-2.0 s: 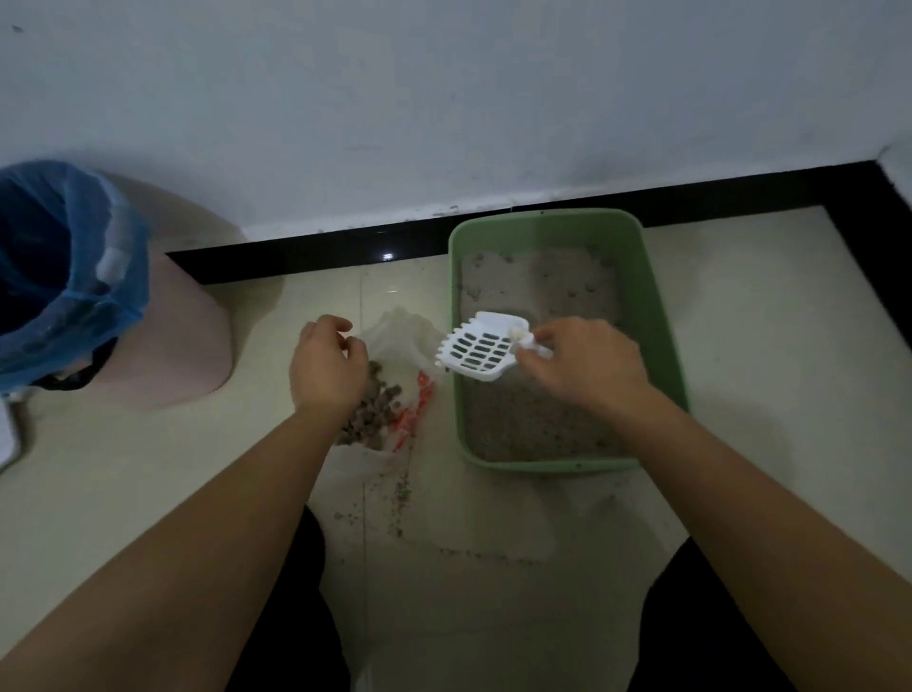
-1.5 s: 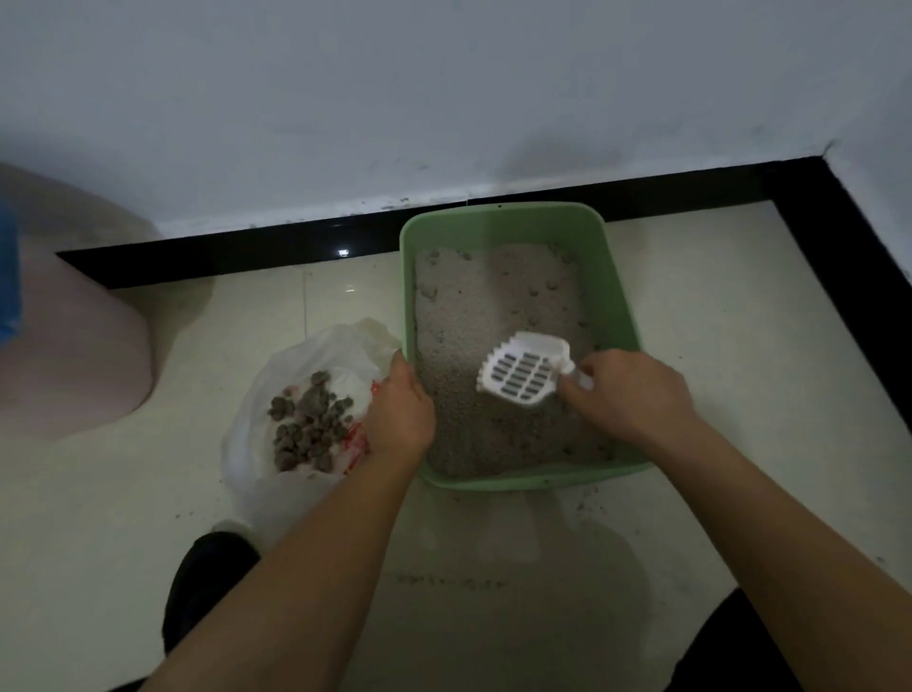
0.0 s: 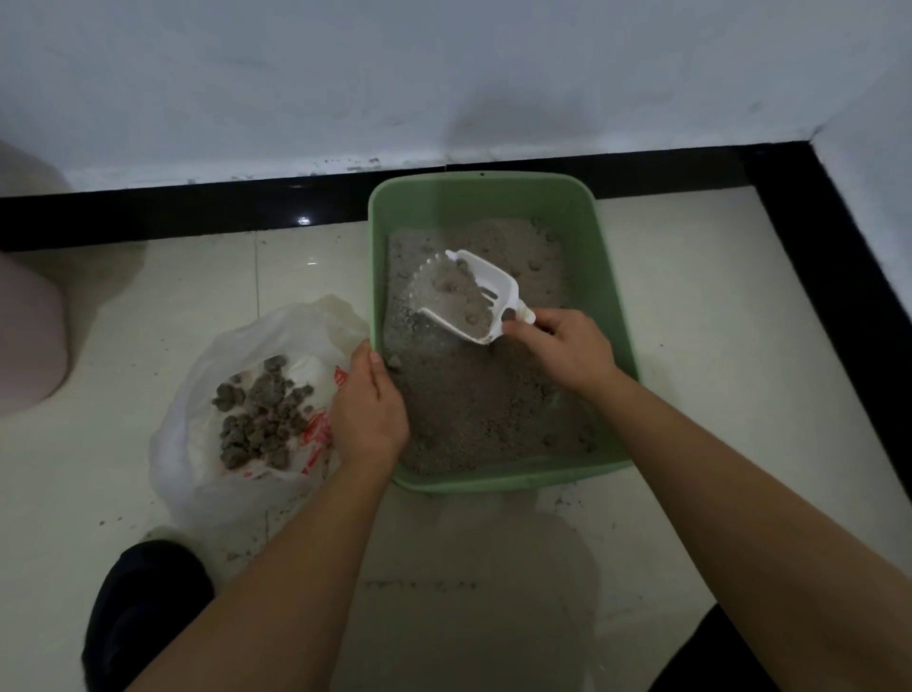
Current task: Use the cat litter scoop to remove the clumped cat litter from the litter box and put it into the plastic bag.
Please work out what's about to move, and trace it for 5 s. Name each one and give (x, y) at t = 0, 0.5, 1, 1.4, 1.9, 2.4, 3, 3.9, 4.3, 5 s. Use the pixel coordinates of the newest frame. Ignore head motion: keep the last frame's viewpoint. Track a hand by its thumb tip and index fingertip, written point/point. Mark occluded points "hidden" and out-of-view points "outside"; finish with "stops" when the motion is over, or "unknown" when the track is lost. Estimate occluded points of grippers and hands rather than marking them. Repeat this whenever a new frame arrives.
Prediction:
white slotted litter scoop: (467, 297) (521, 280) (492, 337) (450, 320) (276, 407) (269, 386) (459, 371) (458, 431) (466, 362) (476, 350)
translucent plastic bag with red print: (259, 414) (259, 414) (259, 414) (259, 414) (244, 422) (241, 417) (260, 390) (260, 390) (260, 390) (274, 427)
left hand: (374, 352)/(371, 340) (372, 353)/(372, 345) (374, 351)/(379, 348) (262, 327)/(240, 259) (186, 379)/(181, 361) (183, 355)/(180, 345) (373, 375)/(382, 366) (379, 422)/(376, 359) (379, 439)/(372, 384) (259, 365)/(250, 305)
right hand: (505, 321)/(512, 337) (562, 313)/(559, 318) (531, 352)/(536, 355) (491, 340)/(499, 343) (311, 389)/(309, 380) (316, 368)/(335, 372) (490, 364)/(524, 378) (500, 431)/(492, 414) (514, 382)/(508, 359) (517, 368)/(523, 353)

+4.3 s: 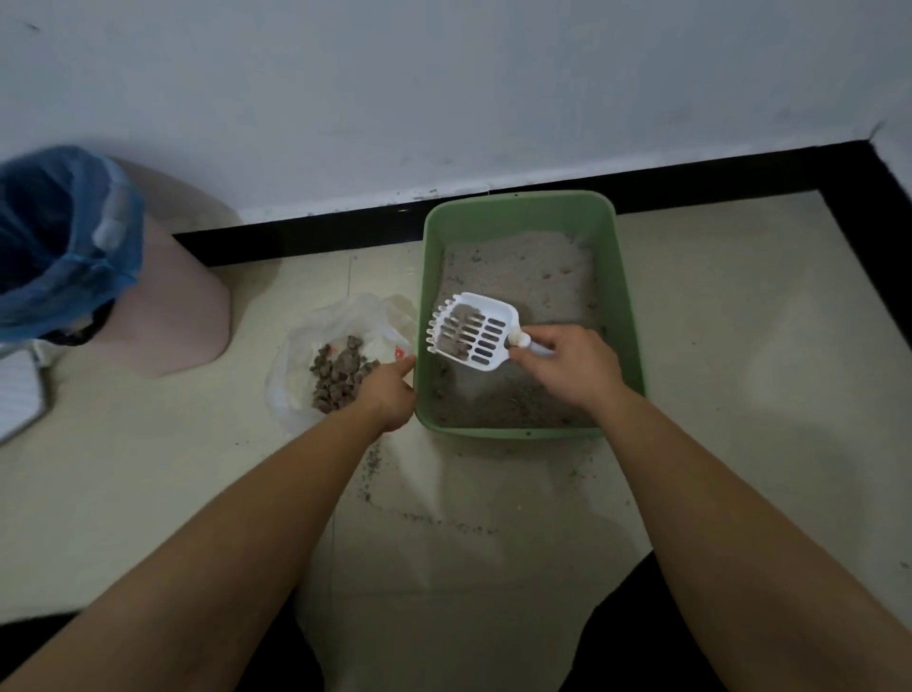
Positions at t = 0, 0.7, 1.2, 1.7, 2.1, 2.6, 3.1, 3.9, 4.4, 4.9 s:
white slotted litter scoop: (476, 331) (481, 320) (344, 352) (447, 307) (463, 368) (480, 394) (478, 333) (477, 336) (462, 395) (466, 395)
left hand: (413, 390)/(414, 352) (333, 325)/(333, 288) (296, 343)/(298, 325) (339, 292)/(332, 270) (419, 332)/(415, 334) (420, 326)/(420, 339) (416, 324)/(420, 336) (417, 323)/(420, 335) (419, 322)/(422, 333) (420, 324)/(424, 325)
right hand: (511, 346)/(513, 332) (506, 330)/(520, 324) (375, 348)/(379, 350) (473, 305)/(492, 313) (497, 350)/(502, 351) (484, 390)/(508, 408) (488, 327)/(497, 345) (508, 335)/(519, 330) (489, 384)/(504, 391) (480, 373)/(493, 381)

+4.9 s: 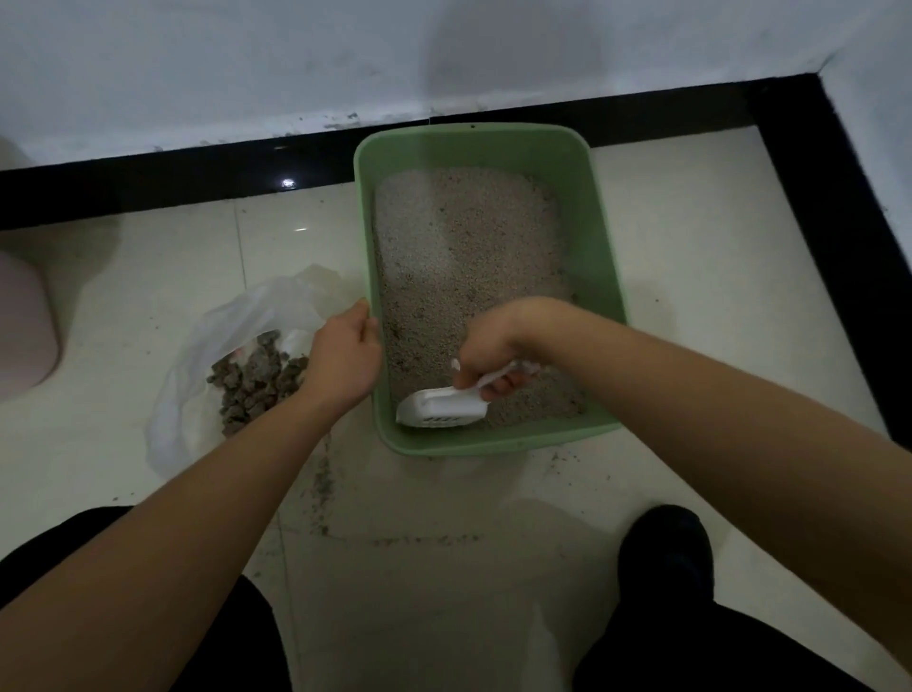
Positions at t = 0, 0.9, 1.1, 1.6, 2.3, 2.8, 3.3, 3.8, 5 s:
white slotted litter scoop: (446, 407) (432, 336) (435, 331) (437, 387) (432, 287) (467, 331) (463, 332) (455, 342) (273, 370)
translucent plastic bag with red print: (248, 375) (248, 375) (248, 375) (248, 375) (248, 375) (248, 375) (248, 375) (248, 375) (266, 391)
left hand: (369, 316)/(369, 312) (368, 320)/(367, 317) (369, 321)/(362, 308) (369, 321)/(366, 313) (370, 322)/(362, 309) (369, 320)/(362, 305) (369, 317)/(368, 306) (367, 316)/(380, 306) (209, 326)/(221, 324)
right hand: (461, 378)/(477, 386) (446, 353)/(446, 357) (459, 334)/(457, 340) (469, 408)/(457, 398) (448, 328)/(454, 340) (506, 386)/(513, 387) (499, 398)/(505, 392) (491, 399)/(498, 397) (328, 398)/(332, 388)

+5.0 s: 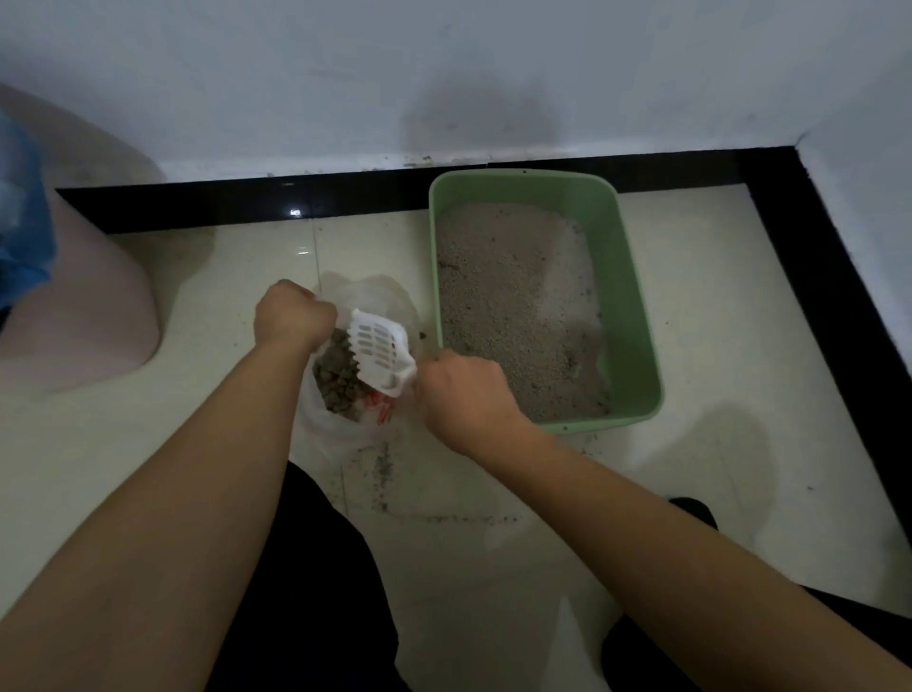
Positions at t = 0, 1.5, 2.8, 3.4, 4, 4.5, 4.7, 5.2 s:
white slotted litter scoop: (380, 352) (590, 330) (552, 330) (473, 314) (435, 306) (602, 349) (620, 368) (574, 383)
translucent plastic bag with red print: (356, 375) (357, 355) (357, 355) (357, 355) (363, 374) (345, 360) stops
left hand: (316, 318)/(321, 318) (447, 312)/(423, 256) (443, 291)/(425, 253) (356, 307)/(334, 253) (343, 306)/(323, 275) (465, 314)/(438, 306) (449, 339)/(426, 290) (444, 342)/(425, 288)
right hand: (425, 376)/(423, 371) (594, 350)/(595, 368) (574, 389)/(575, 367) (496, 369)/(497, 356) (467, 364)/(466, 336) (627, 348)/(649, 349) (640, 359)/(659, 356) (588, 373)/(625, 382)

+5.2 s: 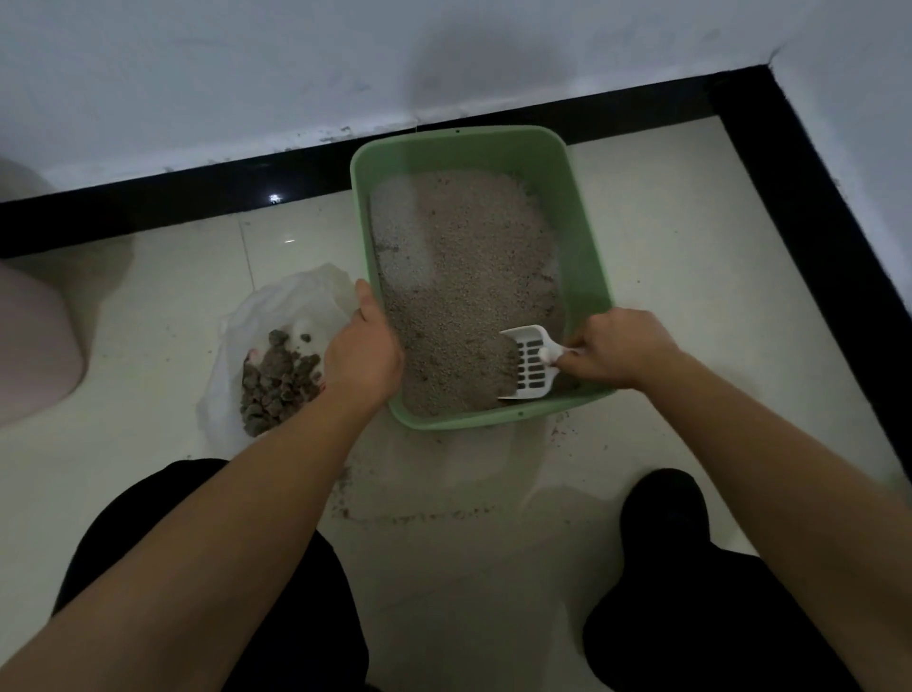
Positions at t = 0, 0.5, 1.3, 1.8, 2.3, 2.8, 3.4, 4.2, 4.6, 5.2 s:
white slotted litter scoop: (530, 362) (456, 365) (473, 302) (437, 303) (297, 355) (326, 323) (565, 217) (495, 237) (517, 174) (490, 227)
translucent plastic bag with red print: (278, 367) (278, 367) (278, 367) (294, 373) (292, 382) (293, 378) (271, 371) stops
left hand: (382, 334)/(351, 277) (380, 325)/(350, 278) (370, 305)/(363, 280) (271, 337)/(229, 289) (229, 318)/(236, 318) (230, 305)/(238, 312) (392, 270)/(348, 238) (375, 286)/(346, 233) (369, 288)/(341, 235) (373, 279)/(347, 233)
right hand: (541, 351)/(587, 354) (488, 362)/(499, 367) (533, 334)/(550, 363) (500, 339)/(514, 366) (354, 372)/(355, 361) (381, 362)/(385, 368) (588, 270)/(595, 260) (546, 256)/(534, 254) (538, 199)/(553, 203) (515, 254)/(530, 262)

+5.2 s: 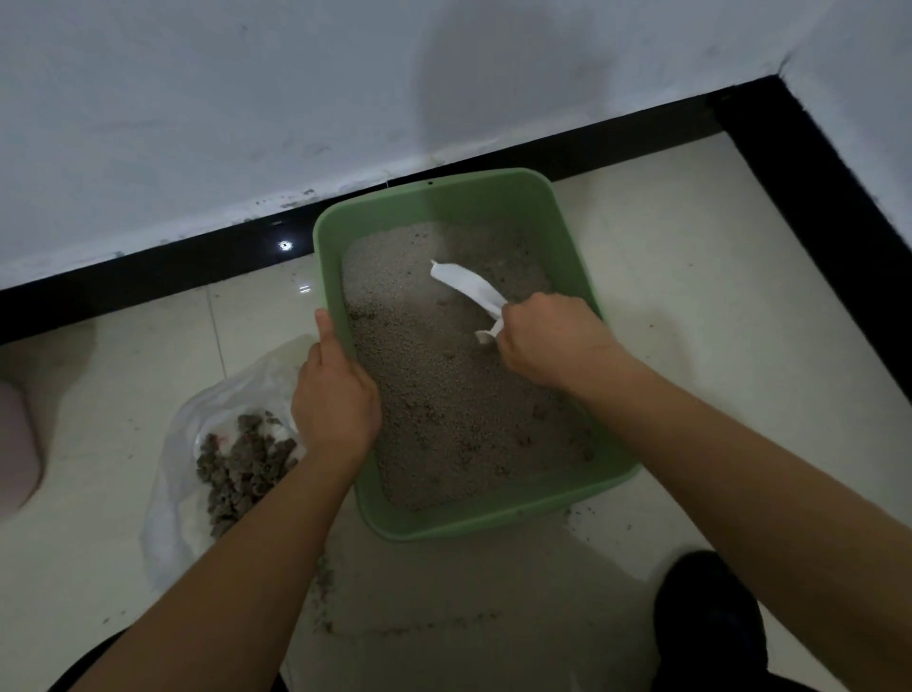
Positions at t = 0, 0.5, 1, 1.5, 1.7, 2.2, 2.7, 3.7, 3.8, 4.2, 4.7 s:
white slotted litter scoop: (472, 291) (566, 325) (563, 330) (516, 255) (509, 259) (455, 319) (441, 370) (489, 393) (487, 394) (484, 400) (474, 403)
left hand: (343, 359)/(310, 311) (345, 358)/(313, 310) (348, 357)/(313, 309) (345, 355)/(311, 308) (347, 354)/(312, 308) (343, 349)/(314, 308) (332, 340)/(317, 311) (301, 415)/(331, 399) (300, 424)/(332, 406) (297, 431)/(330, 410) (287, 439)/(326, 415)
right hand: (502, 322)/(521, 326) (599, 328)/(634, 340) (580, 333)/(614, 333) (517, 239)/(577, 228) (499, 236)/(557, 222) (453, 317)/(472, 333) (460, 349)/(468, 363) (559, 362)/(563, 387) (560, 367)/(563, 391) (553, 378)/(553, 397) (536, 391)/(545, 399)

